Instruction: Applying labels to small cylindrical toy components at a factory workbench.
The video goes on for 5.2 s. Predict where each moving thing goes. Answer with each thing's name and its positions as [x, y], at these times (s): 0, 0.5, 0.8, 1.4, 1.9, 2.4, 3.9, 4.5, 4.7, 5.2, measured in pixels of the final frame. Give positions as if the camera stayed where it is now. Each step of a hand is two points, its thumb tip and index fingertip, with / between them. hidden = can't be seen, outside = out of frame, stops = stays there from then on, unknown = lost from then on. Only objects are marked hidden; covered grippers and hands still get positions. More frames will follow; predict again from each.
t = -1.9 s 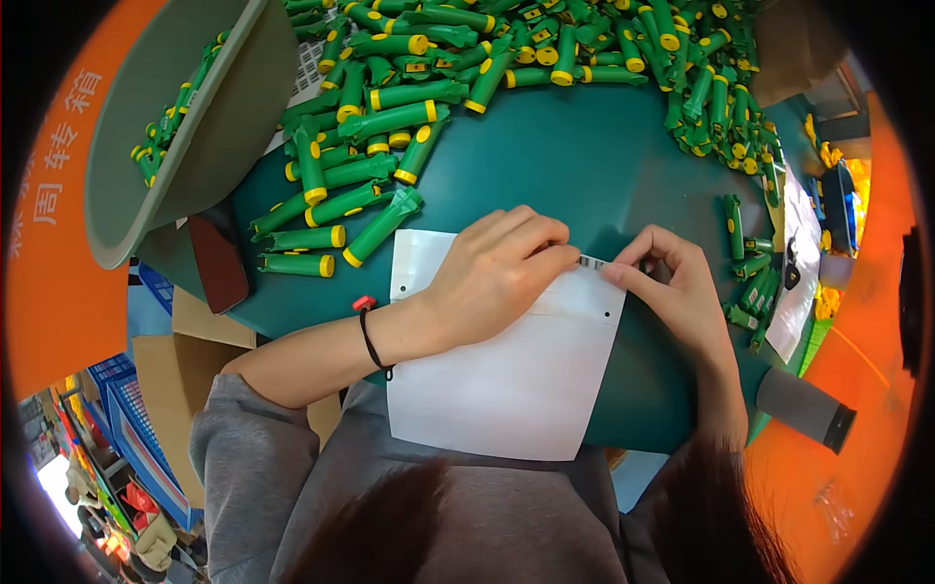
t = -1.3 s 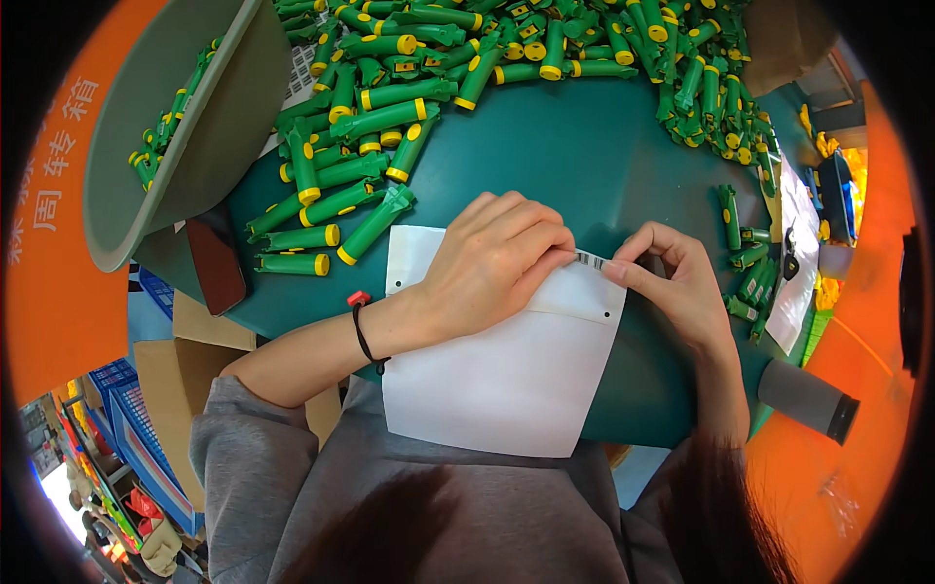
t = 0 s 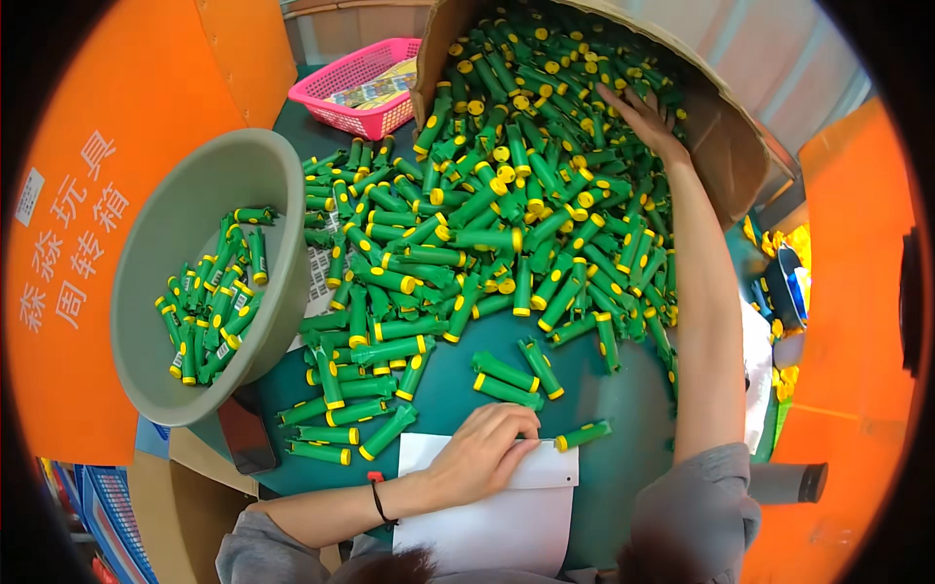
green toy tube with yellow cap: [584, 435] [584, 435] [584, 435] [588, 430] [595, 440] [562, 452] [546, 481] [540, 474] [221, 331] hidden
small barcode sticker: [542, 429] [544, 421] [542, 413] [539, 401] [576, 392] [546, 389] [559, 480] [550, 469] [222, 343] hidden
left hand: [530, 444]/[529, 434] [529, 427]/[528, 416] [528, 418]/[526, 412] [520, 409]/[520, 404] [565, 481]/[560, 404] [538, 455]/[526, 396] [541, 475]/[538, 469] [548, 469]/[542, 465] [227, 348]/[243, 325] [539, 466]/[553, 450]
right hand: [601, 86]/[623, 73] [559, 137]/[572, 111] [578, 188]/[592, 187] [592, 444]/[584, 413] [589, 452]/[596, 392] [574, 467]/[585, 433] [558, 490]/[562, 455] [560, 480]/[568, 438] [562, 472]/[576, 427] [560, 467]/[572, 432]

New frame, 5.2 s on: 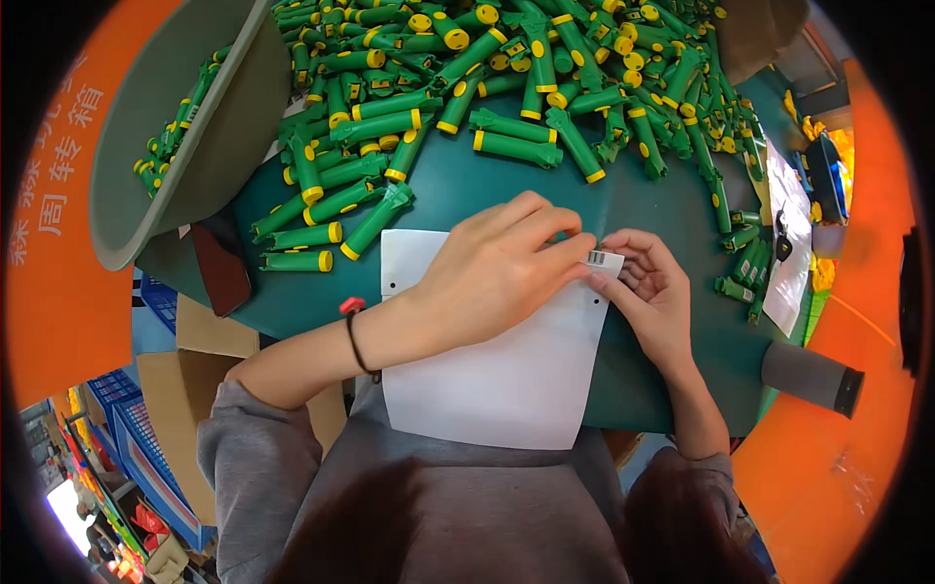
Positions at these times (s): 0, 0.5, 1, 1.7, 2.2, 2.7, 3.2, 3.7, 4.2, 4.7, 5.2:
white barcode label sheet: [494, 343] [490, 342] [486, 340] [486, 340] [486, 340] [486, 340] [486, 340] [478, 334] [540, 358] [519, 331] [523, 330]
green toy tube with yellow cap: [576, 145] [576, 145] [586, 176] [586, 241] [582, 245] [582, 249] [567, 265] [340, 82] hidden hidden hidden
small barcode sticker: [596, 257] [587, 263] [579, 217] [612, 257] [610, 258] [611, 259] [587, 264] hidden hidden hidden hidden
left hand: [567, 273]/[585, 248] [567, 264]/[574, 251] [556, 218]/[554, 204] [590, 256]/[588, 242] [583, 256]/[584, 243] [592, 255]/[589, 239] [588, 242]/[572, 264] [302, 110]/[321, 102] [405, 278]/[419, 239] [441, 266]/[455, 254] [460, 275]/[465, 233]
right hand: [592, 285]/[606, 241] [589, 279]/[596, 242] [612, 209]/[622, 179] [614, 283]/[628, 235] [611, 286]/[623, 238] [610, 289]/[624, 241] [606, 284]/[617, 234] [578, 293]/[593, 242] [656, 277]/[666, 274] [681, 291]/[682, 255] [632, 287]/[635, 257]

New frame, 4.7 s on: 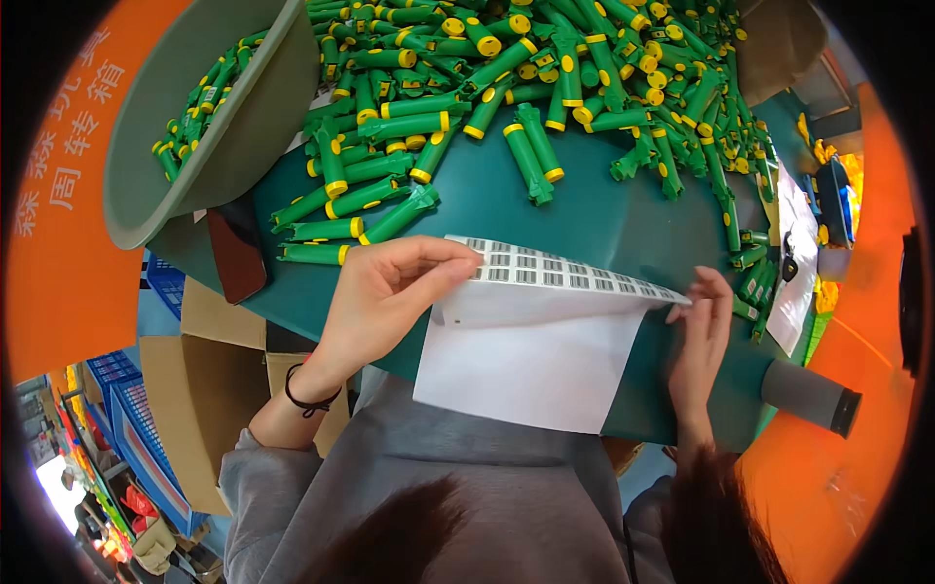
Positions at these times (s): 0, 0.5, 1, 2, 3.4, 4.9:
white barcode label sheet: [533, 336] [536, 335] [535, 348] [521, 355] [532, 350] [530, 349]
left hand: [459, 268]/[473, 257] [477, 278]/[484, 237] [471, 265]/[468, 244] [503, 272]/[506, 257] [456, 266]/[480, 238] [476, 257]/[485, 240]
right hand: [687, 304]/[690, 269] [640, 298]/[645, 270] [635, 295]/[643, 275] [560, 285]/[563, 269] [542, 267]/[529, 243] [540, 262]/[525, 234]

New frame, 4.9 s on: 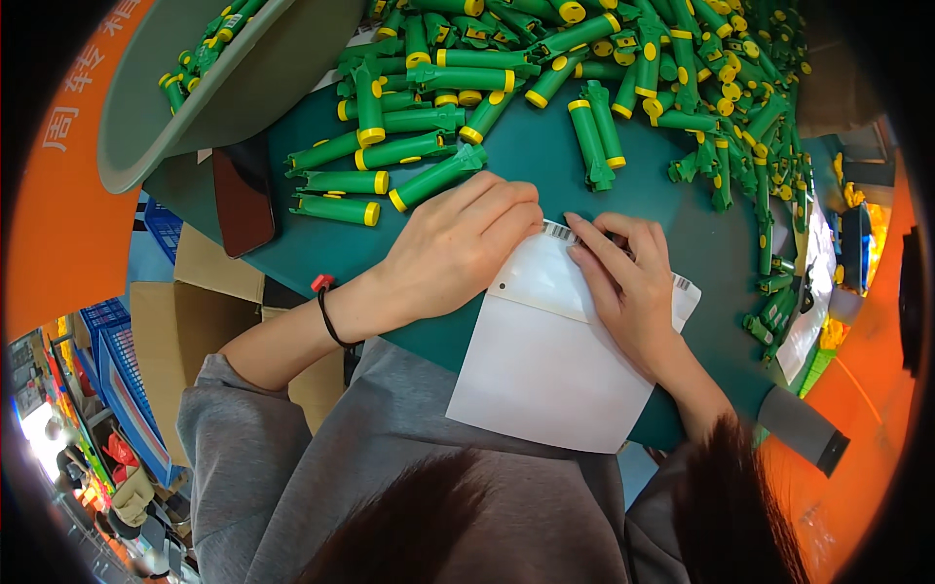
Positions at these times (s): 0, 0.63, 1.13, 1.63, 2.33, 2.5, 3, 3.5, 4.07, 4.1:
green toy tube with yellow cap: [590, 143] [583, 157] [593, 248] [597, 262] [588, 263] [580, 258] hidden hidden hidden hidden
green toy tube with yellow cap: [605, 124] [615, 106] [620, 133] [620, 133] [620, 133] [620, 133] [622, 143] [611, 215] [606, 228] [605, 230]
small barcode sticker: hidden [536, 232] [617, 259] [624, 273] [610, 267] hidden hidden hidden hidden hidden
small barcode sticker: hidden hidden hidden hidden hidden hidden [558, 230] [554, 230] [606, 257] [615, 254]
left hand: [518, 234]/[534, 218] [524, 226]/[522, 210] [584, 246]/[588, 233] [593, 262]/[595, 247] [607, 246]/[597, 234] [595, 255]/[586, 237] [521, 203]/[536, 165] [537, 237]/[543, 214] [570, 257]/[574, 239] [580, 254]/[583, 237]
right hand: [584, 249]/[575, 218] [623, 145]/[596, 127] [615, 275]/[621, 226] [610, 294]/[622, 241] [604, 296]/[613, 242] [599, 292]/[608, 223] [644, 167]/[650, 142] [627, 246]/[636, 211] [618, 255]/[630, 214] [616, 258]/[628, 216]

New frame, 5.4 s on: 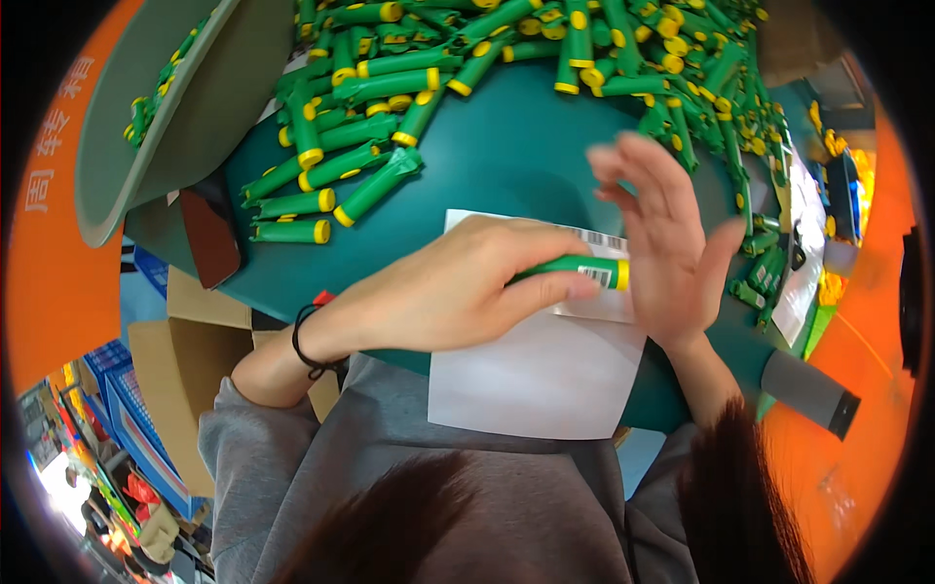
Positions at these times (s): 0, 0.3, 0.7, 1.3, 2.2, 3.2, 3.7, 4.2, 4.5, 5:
green toy tube with yellow cap: [573, 270] [592, 301] [101, 157] hidden hidden hidden hidden hidden hidden hidden
green toy tube with yellow cap: [631, 86] [631, 86] [629, 82] [589, 181] [598, 221] [571, 245] [576, 252] hidden hidden hidden
small barcode sticker: [596, 276] [603, 307] [92, 168] hidden hidden hidden hidden hidden hidden hidden
small barcode sticker: hidden [530, 225] [530, 225] [524, 225] [532, 229] [594, 252] [591, 253] hidden hidden hidden
left hand: [578, 288]/[579, 269] [583, 319]/[599, 287] [104, 157]/[124, 141] [512, 234]/[510, 210] [510, 233]/[509, 222] [566, 244]/[563, 229] [596, 256]/[565, 262] [210, 109]/[204, 71] [527, 247]/[533, 227] [525, 252]/[534, 239]
right hand: [691, 237]/[607, 139] [733, 190]/[546, 88] [651, 119]/[635, 93] [607, 203]/[608, 158] [618, 244]/[626, 209] unknown

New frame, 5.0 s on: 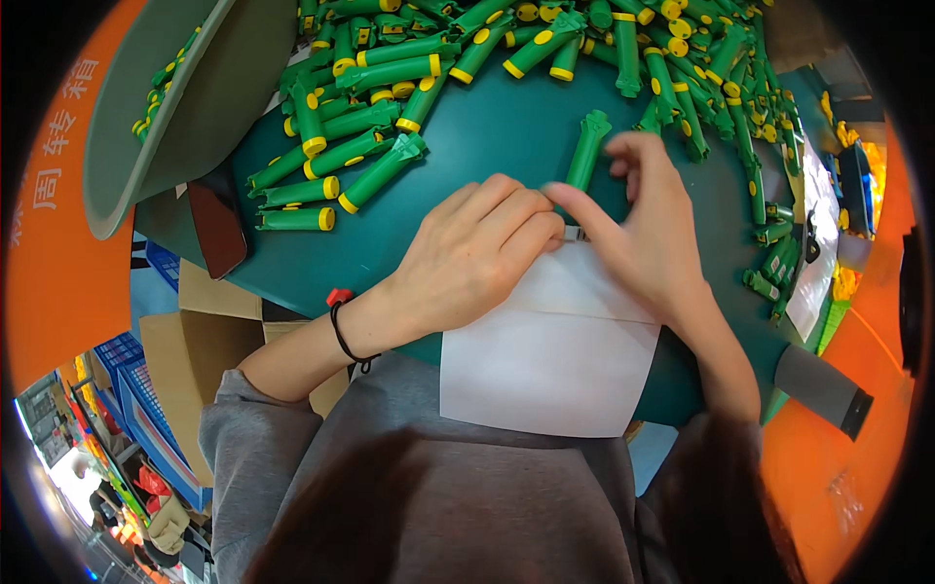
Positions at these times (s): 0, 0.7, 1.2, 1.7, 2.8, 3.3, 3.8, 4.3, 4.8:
green toy tube with yellow cap: [586, 153] [582, 223] [582, 229] [582, 226] [573, 248] [117, 117] hidden hidden hidden
small barcode sticker: [567, 234] [612, 236] [615, 239] [614, 236] hidden hidden hidden hidden hidden
small barcode sticker: [580, 227] [580, 227] [580, 227] [580, 227] [580, 227] [580, 227] [585, 244] stops
left hand: [533, 242]/[541, 228] [580, 234]/[575, 217] [581, 235]/[575, 218] [576, 230]/[571, 215] [608, 235]/[601, 217] [127, 72]/[123, 50] [546, 253]/[567, 242] [543, 253]/[558, 233] [559, 247]/[557, 235]
right hand: [567, 196]/[605, 156] [606, 256]/[612, 201] [604, 264]/[612, 206] [601, 262]/[606, 204] [597, 283]/[601, 225] [610, 276]/[623, 229] [585, 267]/[607, 225] [587, 264]/[608, 223] [625, 228]/[637, 178]

